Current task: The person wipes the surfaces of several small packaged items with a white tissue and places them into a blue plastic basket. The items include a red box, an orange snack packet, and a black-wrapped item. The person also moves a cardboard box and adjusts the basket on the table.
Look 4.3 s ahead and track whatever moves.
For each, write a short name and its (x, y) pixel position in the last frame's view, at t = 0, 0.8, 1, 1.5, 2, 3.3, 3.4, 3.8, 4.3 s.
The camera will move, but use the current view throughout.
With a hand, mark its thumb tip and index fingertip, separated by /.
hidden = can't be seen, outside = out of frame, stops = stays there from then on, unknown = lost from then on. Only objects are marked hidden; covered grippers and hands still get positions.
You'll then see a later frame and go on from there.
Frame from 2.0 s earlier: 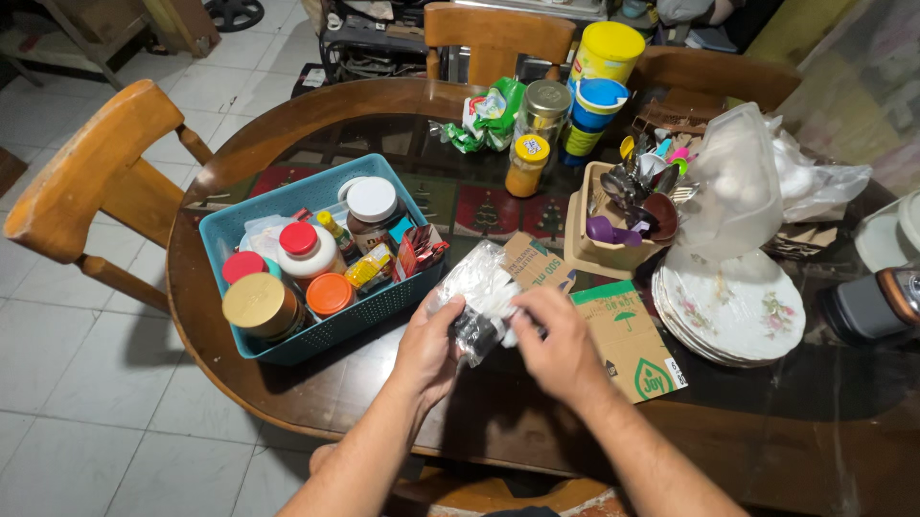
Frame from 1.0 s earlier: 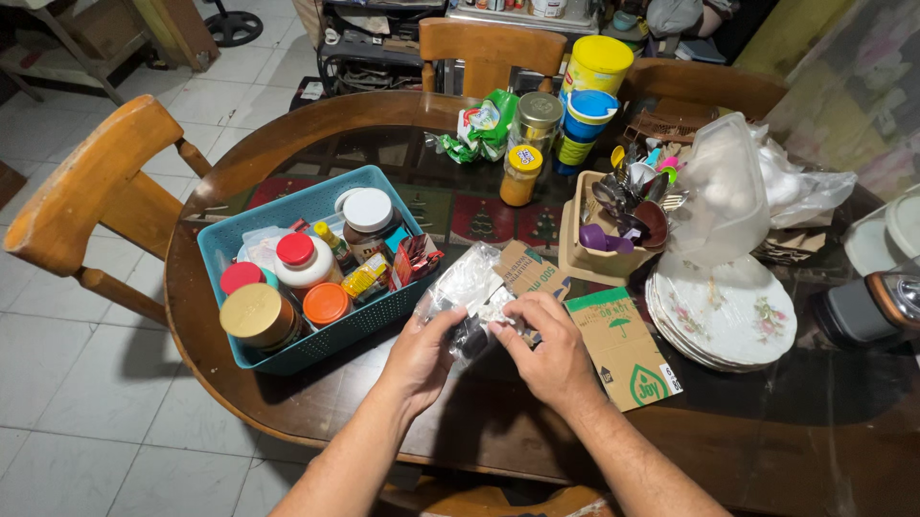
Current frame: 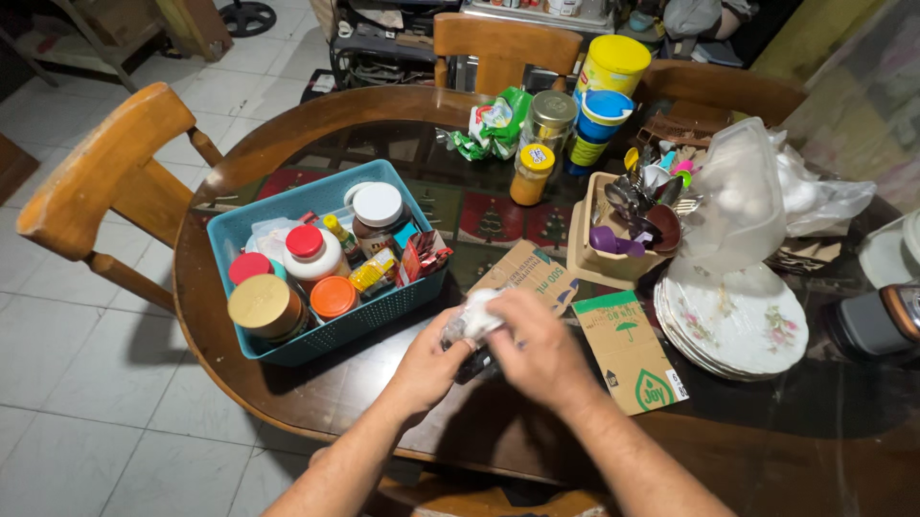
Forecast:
black item in clear plastic wrap: (471, 345) (485, 342) (475, 348) (456, 335) (472, 336) (382, 257) (384, 260) (394, 278) (399, 279)
crumpled white tissue: (482, 310) (531, 296) (484, 327) (502, 349) (504, 369) (535, 343) (534, 344) (530, 344) (528, 332)
left hand: (474, 342)/(480, 309) (474, 349)/(476, 321) (470, 349)/(475, 324) (443, 331)/(417, 292) (457, 350)/(438, 282) (370, 254)/(364, 241) (370, 256)/(366, 242) (373, 277)/(377, 268) (380, 267)/(378, 251)
right hand: (497, 329)/(492, 307) (540, 314)/(530, 291) (511, 345)/(502, 323) (494, 352)/(495, 304) (495, 350)/(471, 319) (529, 320)/(523, 324) (527, 321)/(522, 323) (526, 320)/(519, 327) (533, 332)/(527, 322)

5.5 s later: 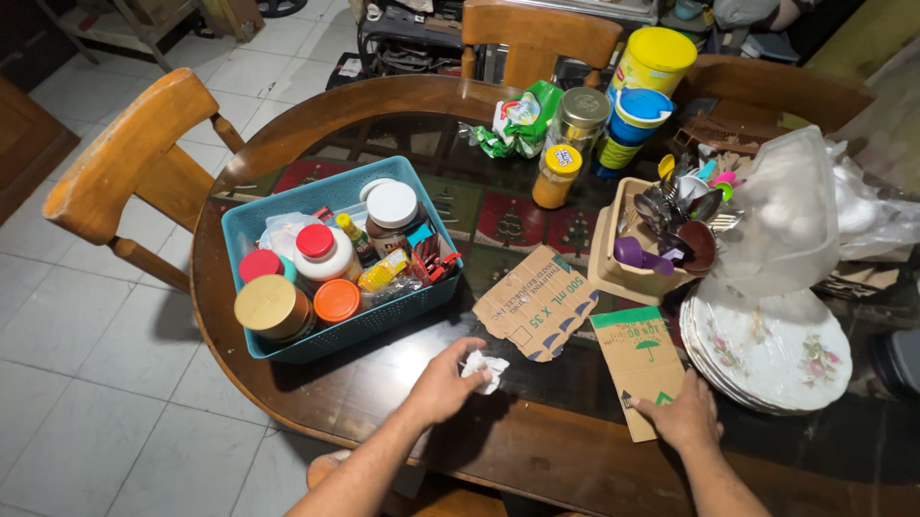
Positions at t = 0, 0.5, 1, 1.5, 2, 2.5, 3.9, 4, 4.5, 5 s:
crumpled white tissue: (484, 371) (477, 342) (478, 315) (482, 326) hidden hidden (534, 371) (534, 372) (550, 388) (498, 370)
cardboard piece with green Joy logo: (641, 369) (617, 386) (614, 360) (558, 285) (524, 276) (528, 303) (575, 343) (574, 336) (598, 356) (630, 351)
torn cardboard piece with blue print: (536, 302) (536, 302) (524, 289) (500, 274) (493, 254) (567, 292) (587, 389) (589, 397) (642, 350) (667, 362)
left hand: (488, 375)/(483, 349) (478, 342)/(481, 328) (484, 311)/(475, 291) (488, 316)/(484, 303) (489, 291)/(472, 260) (498, 330)/(490, 319) (547, 369)/(549, 352) (543, 370)/(544, 346) (553, 392)/(553, 358) (503, 380)/(506, 360)
right hand: (629, 403)/(692, 366) (655, 411)/(647, 404) (649, 374)/(640, 365) (581, 308)/(575, 298) (538, 301)/(550, 305) (549, 315)/(559, 315) (596, 340)/(609, 324) (605, 334)/(614, 316) (636, 368)/(642, 362) (591, 379)/(588, 344)

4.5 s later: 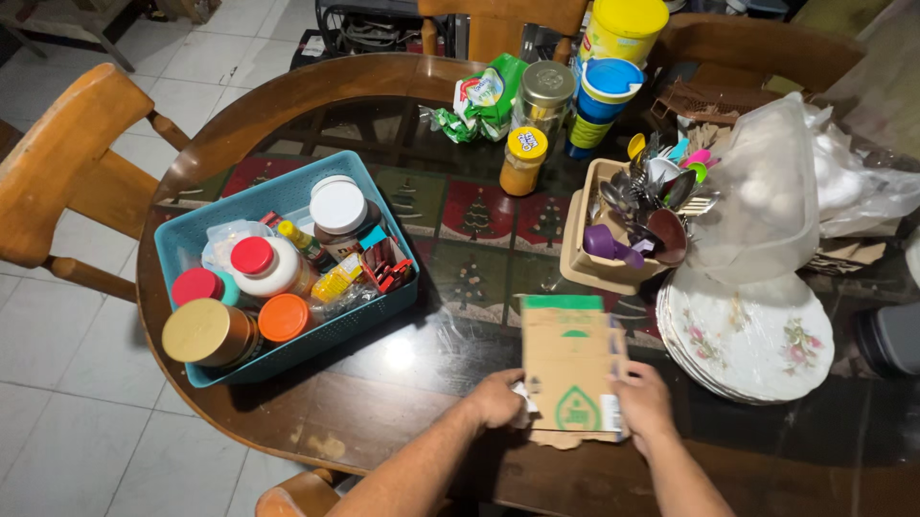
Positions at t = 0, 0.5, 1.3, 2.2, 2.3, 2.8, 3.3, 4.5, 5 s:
crumpled white tissue: (523, 395) (462, 384) (524, 348) (618, 357) (618, 357) (618, 357) (618, 357) hidden hidden
cardboard piece with green Joy logo: (569, 363) (590, 362) stops
torn cardboard piece with blue print: (615, 359) (639, 375) (639, 375) (639, 375) (639, 375) (639, 375) (639, 375) hidden hidden
blue plastic basket of jars and packets: (286, 270) (286, 270) (286, 270) (286, 270) (296, 273) (283, 259) (291, 270) (308, 244) (321, 257)
left hand: (520, 407)/(521, 367) (459, 404)/(462, 380) (306, 449)/(311, 419) (191, 401)/(185, 389) (202, 396)/(206, 381) (180, 367)/(187, 351) (166, 340)/(175, 336) (180, 281)/(183, 291) (205, 294)/(209, 297)
right hand: (610, 376)/(617, 368) (552, 403)/(549, 363) (526, 373)/(527, 361) (427, 301)/(434, 287) (413, 286)/(416, 276) (402, 274)/(405, 282) (409, 271)/(412, 278) (413, 226)/(411, 228) (421, 251)/(418, 250)

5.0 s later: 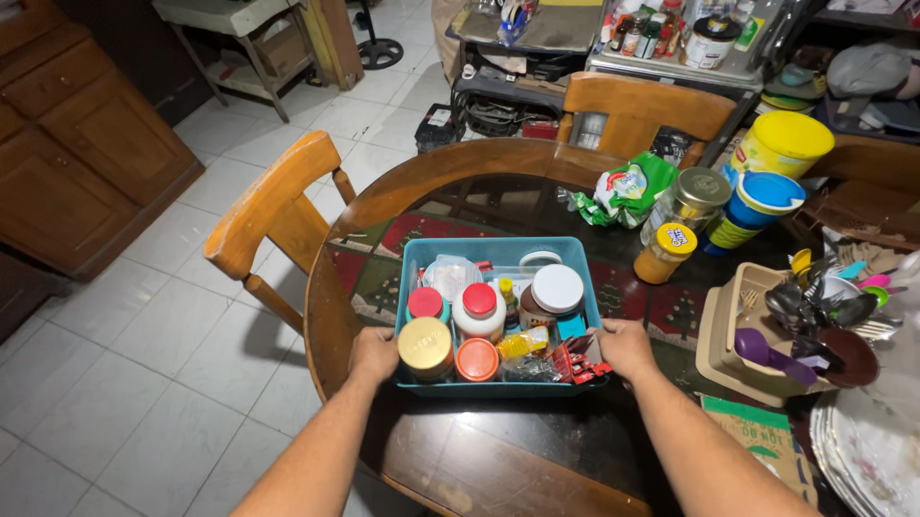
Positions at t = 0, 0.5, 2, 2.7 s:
blue plastic basket of jars and packets: (497, 317) (493, 341) stops
left hand: (403, 334)/(401, 336) (354, 297)/(353, 303) (181, 396)/(279, 329) (189, 390)/(286, 325)
right hand: (593, 328)/(587, 326) (624, 293)/(638, 265) (810, 368)/(666, 306) (767, 353)/(710, 343)

